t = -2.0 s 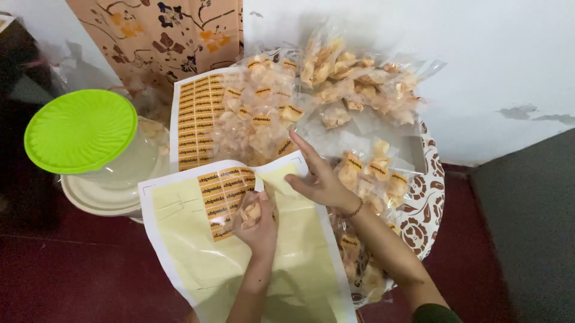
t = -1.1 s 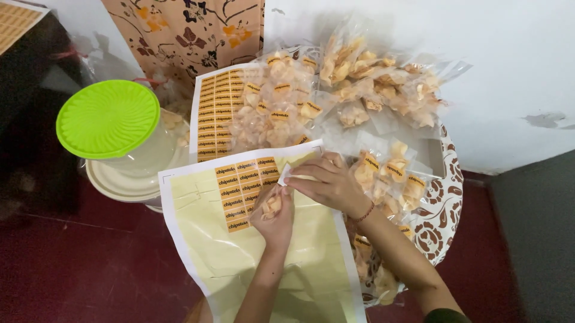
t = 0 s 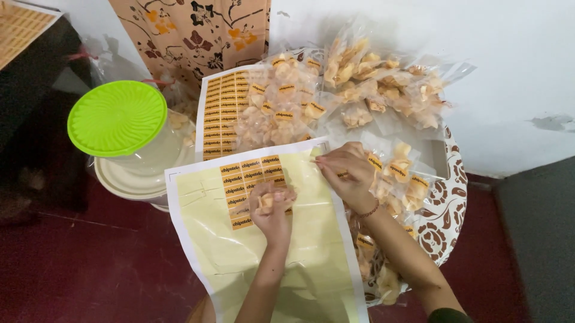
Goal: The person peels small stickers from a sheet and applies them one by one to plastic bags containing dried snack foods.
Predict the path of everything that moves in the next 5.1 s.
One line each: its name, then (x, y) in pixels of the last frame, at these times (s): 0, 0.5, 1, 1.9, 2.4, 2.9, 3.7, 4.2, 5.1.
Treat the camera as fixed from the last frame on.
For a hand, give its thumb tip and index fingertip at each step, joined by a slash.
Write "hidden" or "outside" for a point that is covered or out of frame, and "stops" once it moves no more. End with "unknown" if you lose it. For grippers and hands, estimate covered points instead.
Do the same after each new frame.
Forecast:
small clear bag of chips: (270, 199) (268, 195) (275, 190) (296, 192) (296, 191) (293, 192) stops
orange chipstela sticker: (314, 160) (318, 160) (306, 170) (302, 185) (294, 183) (291, 183) (291, 184) (290, 184) (282, 185)
left hand: (277, 193)/(270, 188) (272, 194)/(255, 181) (256, 196)/(260, 183) (277, 190)/(282, 174) (278, 191)/(283, 174) (273, 190)/(284, 173) (269, 191)/(279, 176) (277, 191)/(283, 177) (268, 189)/(278, 175)
right hand: (317, 163)/(317, 162) (321, 161)/(325, 164) (315, 174)/(318, 172) (311, 182)/(313, 184) (302, 184)/(303, 179) (299, 184)/(300, 179) (299, 184)/(299, 180) (299, 185)/(299, 180) (304, 168)/(300, 163)

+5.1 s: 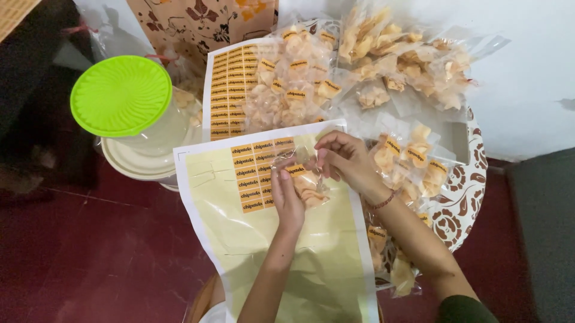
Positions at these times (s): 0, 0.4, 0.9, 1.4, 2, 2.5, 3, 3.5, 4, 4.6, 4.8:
left hand: (280, 173)/(291, 159) (280, 174)/(291, 159) (283, 172)/(294, 160) (281, 172)/(291, 158) (287, 167)/(290, 161) (299, 169)/(297, 162) (293, 170)/(301, 166) (281, 169)/(300, 167) (287, 171)/(292, 170) (284, 170)/(296, 177) (284, 167)/(297, 174)
right hand: (319, 152)/(315, 146) (306, 160)/(306, 161) (310, 159)/(308, 162) (307, 159)/(307, 164) (309, 159)/(309, 166) (308, 161)/(311, 168) (300, 173)/(305, 165) (307, 163)/(306, 163) (305, 171)/(304, 156) (309, 166)/(305, 155) (309, 165)/(305, 155)

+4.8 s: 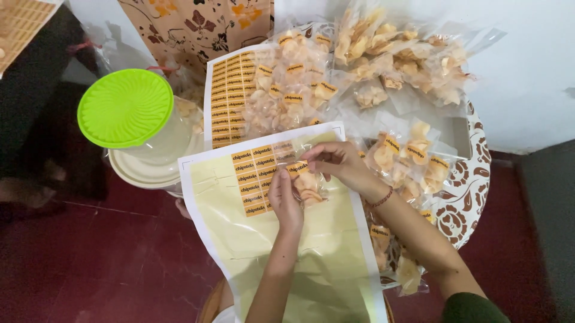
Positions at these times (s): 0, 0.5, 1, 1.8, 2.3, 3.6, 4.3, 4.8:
right hand: (308, 167)/(304, 157) (307, 167)/(307, 163) (308, 164)/(305, 160) (314, 151)/(309, 152) (314, 154)/(309, 154) (315, 149)/(309, 155) stops

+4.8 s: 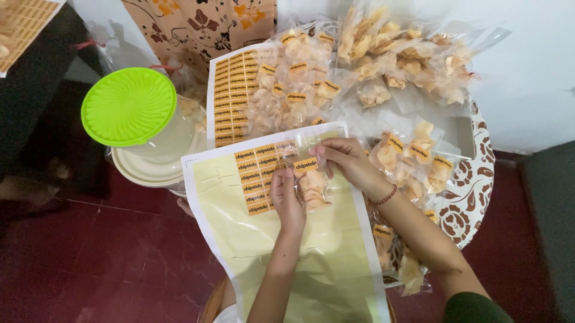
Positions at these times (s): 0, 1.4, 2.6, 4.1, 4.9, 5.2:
left hand: (287, 171)/(293, 177) (286, 171)/(294, 174) (287, 169)/(297, 175) (302, 171)/(299, 170) (315, 172)/(309, 179) (313, 172)/(310, 164)

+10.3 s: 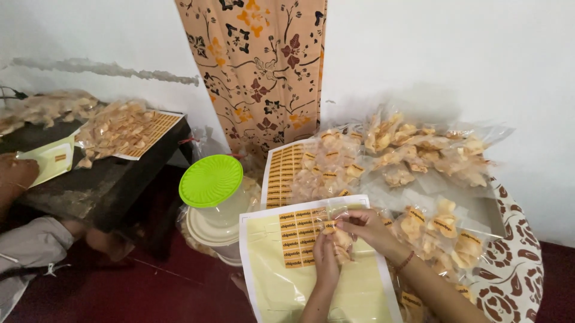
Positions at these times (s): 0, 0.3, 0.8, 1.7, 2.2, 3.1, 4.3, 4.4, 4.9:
small clear bag of chips: (338, 235) (339, 231) (341, 234) (339, 232) (335, 229) (381, 180) (358, 182) stops
orange chipstela sticker: (332, 224) (333, 223) (337, 223) (337, 223) (331, 217) (389, 173) (359, 180) stops
right hand: (337, 225)/(331, 221) (339, 221)/(334, 223) (342, 217)/(338, 217) (346, 212)/(341, 221) (341, 225)/(339, 212) (394, 183)/(394, 178) (371, 199)/(373, 181) stops

